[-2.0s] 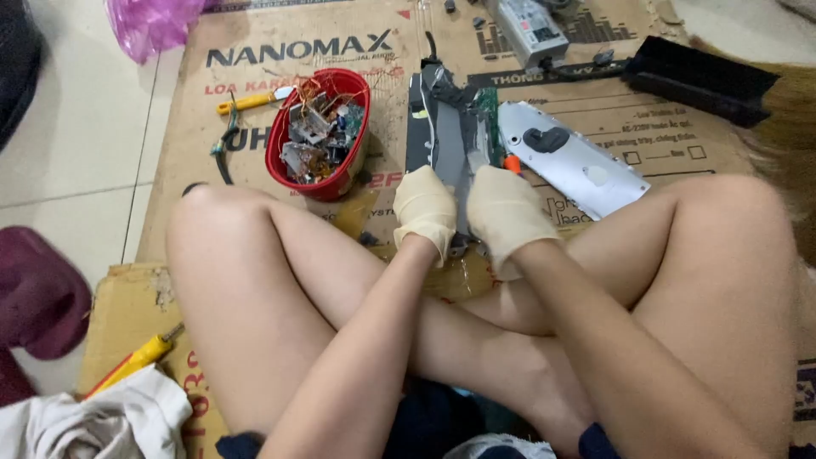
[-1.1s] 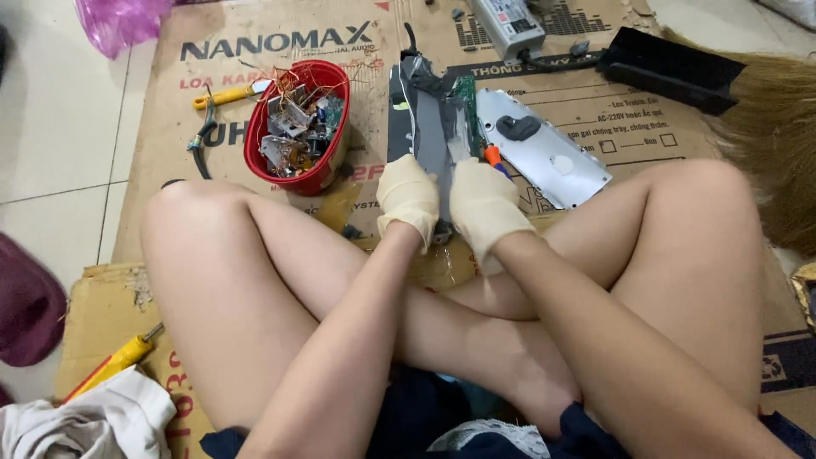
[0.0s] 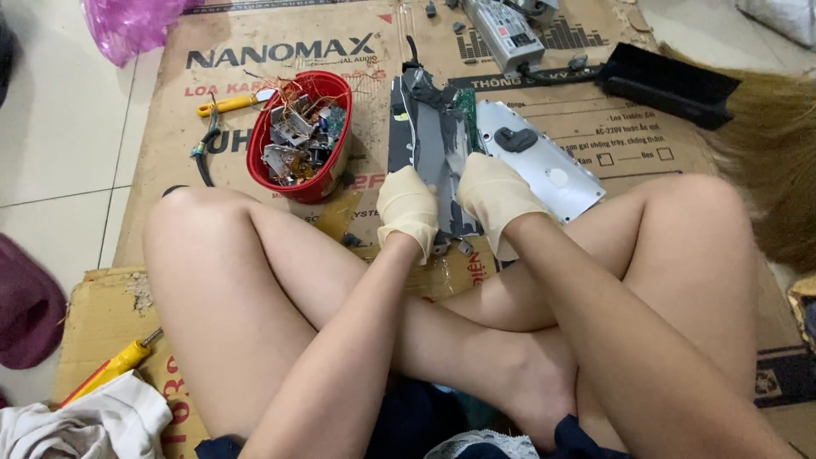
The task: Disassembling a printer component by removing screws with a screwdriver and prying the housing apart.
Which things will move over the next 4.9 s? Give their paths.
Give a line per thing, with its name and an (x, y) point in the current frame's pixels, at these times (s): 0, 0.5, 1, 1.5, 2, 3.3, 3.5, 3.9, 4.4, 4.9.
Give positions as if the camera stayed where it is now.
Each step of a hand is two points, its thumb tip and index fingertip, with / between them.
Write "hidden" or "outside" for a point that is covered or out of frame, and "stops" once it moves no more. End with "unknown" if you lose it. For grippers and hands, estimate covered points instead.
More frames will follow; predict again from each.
steel knife: (463, 166) (458, 153) (501, 132) (489, 170) (473, 170) (465, 172) (466, 163) (466, 173) (464, 160) (469, 174)
right hand: (488, 176)/(488, 170) (469, 180)/(468, 178) (482, 140)/(490, 139) (500, 179)/(485, 203) (474, 183)/(474, 170) (467, 187)/(467, 175) (469, 175)/(469, 168) (472, 181)/(473, 176) (464, 181)/(461, 169) (454, 191)/(461, 176)

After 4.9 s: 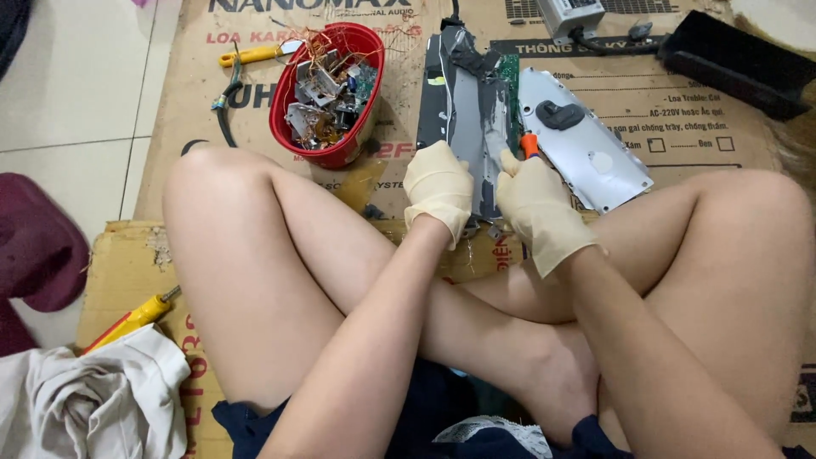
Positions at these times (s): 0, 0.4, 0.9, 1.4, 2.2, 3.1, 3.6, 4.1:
steel knife: (505, 156) (517, 180) (518, 169) (521, 183) (511, 154) (513, 153) (512, 163) (515, 175)
right hand: (488, 172)/(496, 157) (519, 165)/(512, 158) (518, 153)/(514, 149) (512, 162)/(515, 176) (512, 140)/(510, 133) (515, 135)/(513, 140) (510, 146)/(509, 143) (519, 160)/(513, 146)

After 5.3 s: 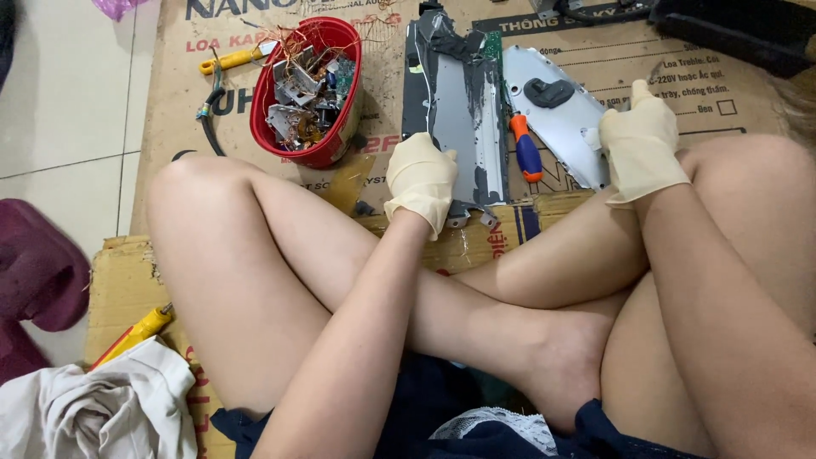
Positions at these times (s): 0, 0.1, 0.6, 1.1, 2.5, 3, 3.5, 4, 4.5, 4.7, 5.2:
steel knife: (634, 105) (623, 105) (619, 104) (616, 106) (564, 110) (564, 110) (564, 110) (564, 110) (564, 110) (580, 106) (571, 107)
gray metal channel housing: (460, 115) (460, 115) (460, 115) (460, 118) (447, 131) (447, 131) (447, 131) (447, 131) (447, 131) (447, 131) (455, 127)
yellow-handled screwdriver: (143, 330) (143, 330) (143, 330) (143, 330) (139, 314) outside (371, 142) hidden hidden hidden hidden
left hand: (448, 157)/(434, 162) (448, 157)/(434, 162) (448, 158)/(434, 163) (449, 158)/(435, 164) (156, 334)/(145, 310) (27, 174)/(74, 197) (319, 116)/(347, 135) (320, 135)/(364, 137) (369, 137)/(378, 155) (395, 123)/(373, 148) (423, 132)/(410, 142)
right hand: (617, 116)/(632, 96) (617, 120)/(619, 105) (614, 124)/(616, 119) (608, 126)/(616, 117) (268, 145)/(267, 148) (308, 119)/(295, 120) (374, 145)/(379, 155) (346, 45)/(333, 50) (490, 117)/(464, 106) (548, 131)/(540, 129) (536, 144)/(572, 143)

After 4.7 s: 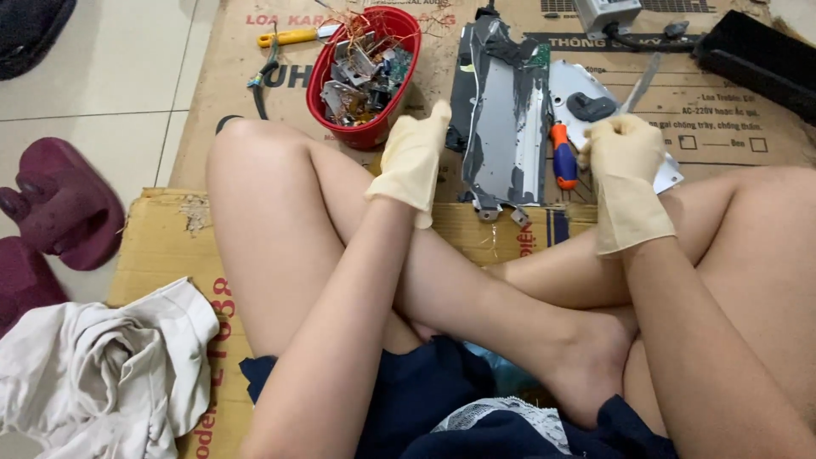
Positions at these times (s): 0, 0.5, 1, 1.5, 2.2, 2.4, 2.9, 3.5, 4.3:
steel knife: (625, 111) (614, 113) (602, 99) (543, 155) (533, 136) (534, 138) (527, 136) (527, 124) (526, 117)
left hand: (447, 105)/(417, 130) (471, 119)/(454, 129) (473, 140)/(457, 138) (492, 152)/(465, 133) (492, 153)/(469, 136) stops
right hand: (589, 133)/(581, 131) (574, 145)/(609, 149) (584, 143)/(591, 142) (542, 177)/(548, 159) (539, 169)/(542, 131) (540, 136)/(535, 160) (536, 167)/(541, 136) (532, 148)/(530, 144) (529, 148)/(527, 136)

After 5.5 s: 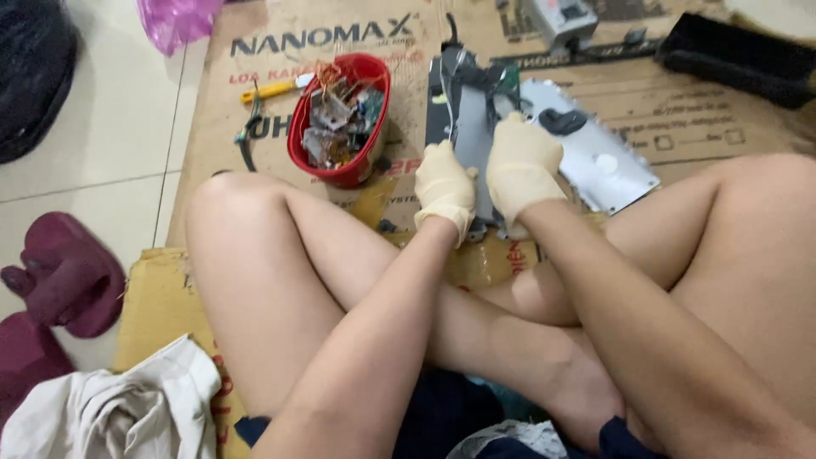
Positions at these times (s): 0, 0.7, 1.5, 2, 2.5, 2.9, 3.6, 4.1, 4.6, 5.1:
steel knife: (510, 120) (587, 115) (599, 109) (587, 109) (526, 146) (503, 184) (509, 164) (522, 153) stops
gray metal channel housing: (477, 138) (480, 135) (516, 78) (481, 111) (476, 143) (481, 146) (474, 144) (474, 147) (476, 150) (473, 154)
left hand: (471, 173)/(453, 159) (461, 155)/(445, 149) (486, 141)/(482, 132) (441, 141)/(438, 133) (461, 163)/(444, 162) (457, 166)/(444, 171) (489, 150)/(458, 161) (464, 171)/(443, 171) (466, 173)/(445, 173) (462, 179)/(443, 178)
right hand: (510, 159)/(514, 150) (578, 136)/(579, 140) (591, 122)/(589, 135) (585, 127)/(572, 136) (526, 170)/(532, 141) (490, 201)/(504, 216) (516, 173)/(520, 160) (531, 157)/(529, 147) (524, 150)/(526, 148) (530, 157)/(533, 163)

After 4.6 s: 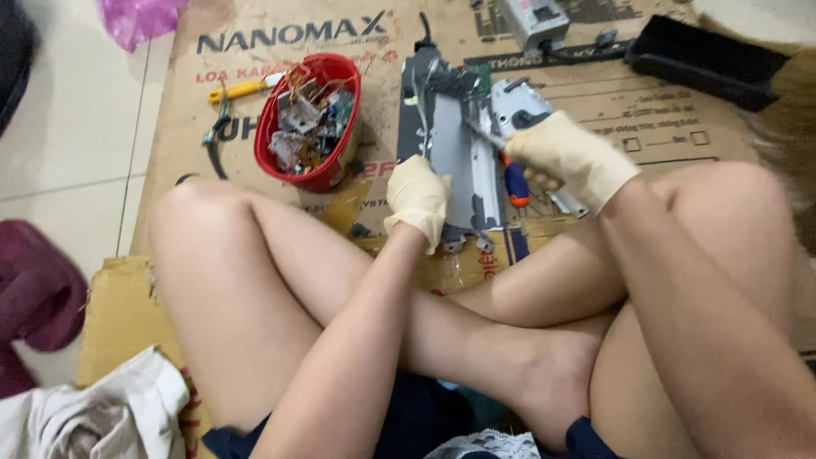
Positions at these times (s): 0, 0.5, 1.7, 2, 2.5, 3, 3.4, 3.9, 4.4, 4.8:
steel knife: (506, 149) (501, 150) (497, 155) (503, 147) (501, 158) (490, 154) (492, 172) (490, 163) (488, 162) (491, 179)
left hand: (449, 174)/(429, 174) (446, 180)/(427, 179) (450, 181)/(431, 179) (450, 180)/(430, 177) (452, 179)/(432, 178) (451, 177)/(432, 177) (455, 177)/(437, 178) stops
right hand: (507, 151)/(508, 148) (512, 158)/(516, 163) (498, 154)/(504, 159) (504, 149)/(510, 158) (495, 156)/(509, 172) (491, 151)/(500, 167) (493, 173)/(498, 184) (496, 165)/(499, 177) (493, 163)/(497, 176) (494, 181)/(502, 176)

